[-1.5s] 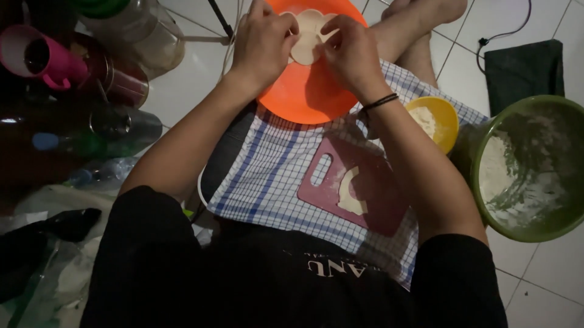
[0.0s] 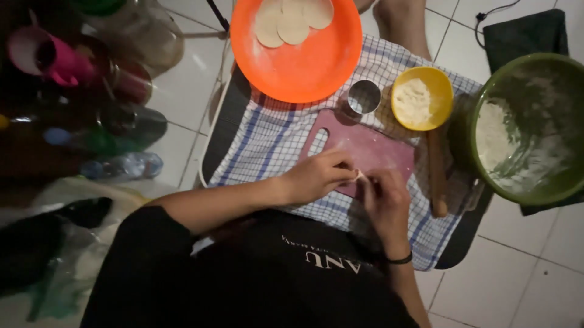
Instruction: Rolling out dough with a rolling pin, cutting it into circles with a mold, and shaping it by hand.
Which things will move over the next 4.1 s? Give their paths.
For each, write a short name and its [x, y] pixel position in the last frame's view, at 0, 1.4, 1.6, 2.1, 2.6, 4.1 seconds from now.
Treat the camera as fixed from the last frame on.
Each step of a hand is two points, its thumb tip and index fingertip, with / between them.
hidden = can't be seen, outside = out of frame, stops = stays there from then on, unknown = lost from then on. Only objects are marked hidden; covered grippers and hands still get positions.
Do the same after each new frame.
small piece of dough: [361, 176] [370, 171] [363, 173] [350, 167] [345, 173] [367, 174]
left hand: [350, 182]/[353, 178] [361, 198]/[370, 174] [365, 193]/[372, 181] [358, 172]/[359, 164] [355, 177]/[354, 161] [355, 168]/[357, 166]
right hand: [361, 178]/[364, 175] [375, 171]/[379, 170] [366, 174]/[373, 171] [352, 182]/[360, 168] [350, 182]/[353, 175] [366, 175]/[369, 166]

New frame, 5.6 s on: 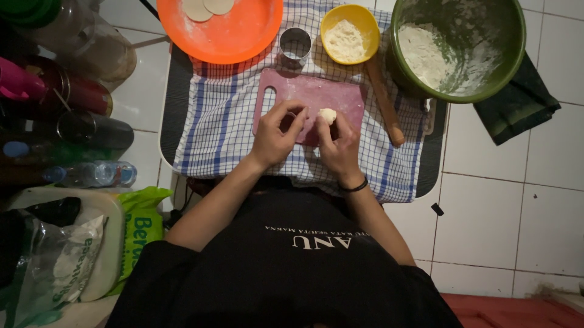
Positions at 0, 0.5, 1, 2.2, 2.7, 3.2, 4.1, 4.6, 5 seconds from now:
small piece of dough: [327, 116] [314, 120] [316, 119] [324, 127] [333, 114] [333, 129] [325, 124] [322, 121] [325, 118]
left hand: [306, 112]/[310, 108] [317, 127]/[318, 111] [318, 127]/[318, 120] [305, 113]/[312, 104] stops
right hand: [318, 117]/[318, 118] [312, 125]/[311, 120] [314, 122]/[311, 109] [322, 120]/[316, 119] [315, 117]/[328, 96] [331, 119]/[319, 121] [325, 118]/[317, 119] [306, 125]/[311, 113] [317, 120]/[316, 113]

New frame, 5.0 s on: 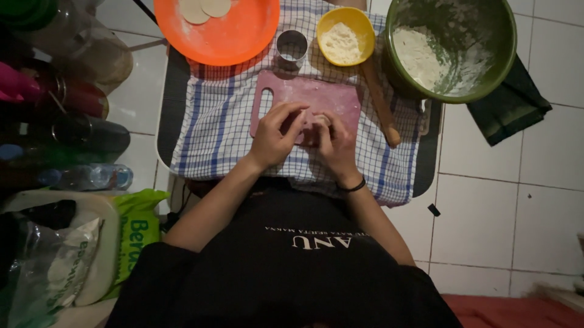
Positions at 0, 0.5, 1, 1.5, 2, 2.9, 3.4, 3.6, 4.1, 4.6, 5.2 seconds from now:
small piece of dough: [322, 119] [321, 123] [321, 126] [325, 109] [323, 115] [319, 120] [322, 117] [320, 114] hidden hidden [311, 130]
left hand: [304, 116]/[310, 108] [303, 114]/[311, 107] [302, 113]/[310, 109] [295, 109]/[310, 107] [292, 110]/[310, 116] [296, 110]/[309, 108] [297, 109]/[310, 109] [297, 108]/[310, 109] [297, 109]/[310, 109] [300, 110]/[311, 113] [307, 116]/[311, 110]
right hand: [314, 121]/[313, 115] [298, 129]/[310, 118] [318, 122]/[310, 122] [327, 121]/[329, 95] [317, 117]/[312, 109] [314, 119]/[311, 117] [310, 119]/[313, 104] [307, 124]/[317, 104] [305, 126]/[306, 123] [302, 125]/[311, 111] [307, 129]/[306, 129]

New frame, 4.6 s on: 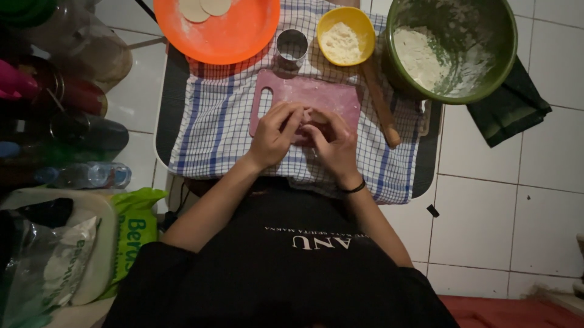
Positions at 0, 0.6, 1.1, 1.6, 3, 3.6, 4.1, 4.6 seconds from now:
small piece of dough: hidden [311, 130] [314, 122] [313, 109] [317, 119] stops
left hand: [300, 110]/[311, 113] [307, 116]/[311, 110] [310, 120]/[312, 117] [301, 110]/[308, 111] stops
right hand: [302, 125]/[310, 111] [307, 129]/[306, 130] [313, 120]/[317, 118] [317, 119]/[316, 116] [308, 120]/[315, 116] [314, 118]/[310, 111] [309, 120]/[306, 119] [307, 124]/[311, 117]

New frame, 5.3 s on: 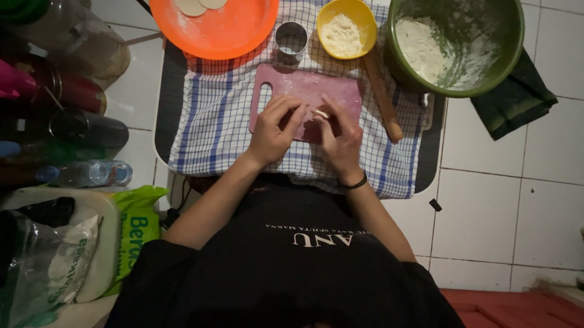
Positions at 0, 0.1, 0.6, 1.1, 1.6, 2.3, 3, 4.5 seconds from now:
small piece of dough: [321, 114] [318, 120] [341, 103] [318, 121] [311, 125] [315, 130] [319, 129] [322, 128]
left hand: [304, 107]/[308, 107] [303, 108]/[308, 107] [301, 114]/[290, 132] [320, 127]/[315, 116] [313, 121]/[310, 122] [317, 133]/[315, 126] [330, 128]/[328, 122] [322, 126]/[318, 123]
right hand: [314, 114]/[316, 101] [315, 119]/[313, 117] [337, 108]/[337, 97] [316, 125]/[323, 99] [305, 135]/[311, 113] [318, 137]/[318, 140] [318, 139]/[319, 135] [319, 133]/[322, 132]

